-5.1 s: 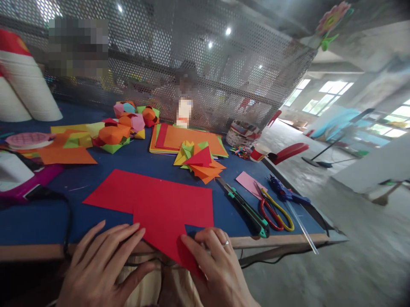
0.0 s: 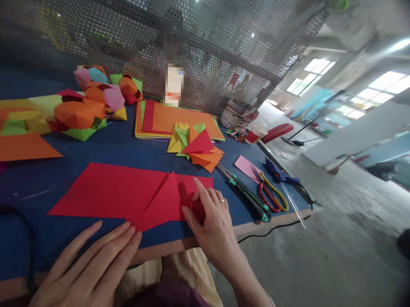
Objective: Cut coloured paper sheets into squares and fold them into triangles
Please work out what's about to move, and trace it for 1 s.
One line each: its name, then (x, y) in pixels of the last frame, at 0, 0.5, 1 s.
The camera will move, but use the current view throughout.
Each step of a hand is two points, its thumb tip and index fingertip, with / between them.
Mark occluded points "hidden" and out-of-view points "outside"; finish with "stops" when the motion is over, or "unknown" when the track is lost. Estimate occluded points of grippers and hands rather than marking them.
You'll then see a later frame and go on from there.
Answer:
right hand: (188, 206)/(190, 181) (265, 188)/(263, 182) unknown

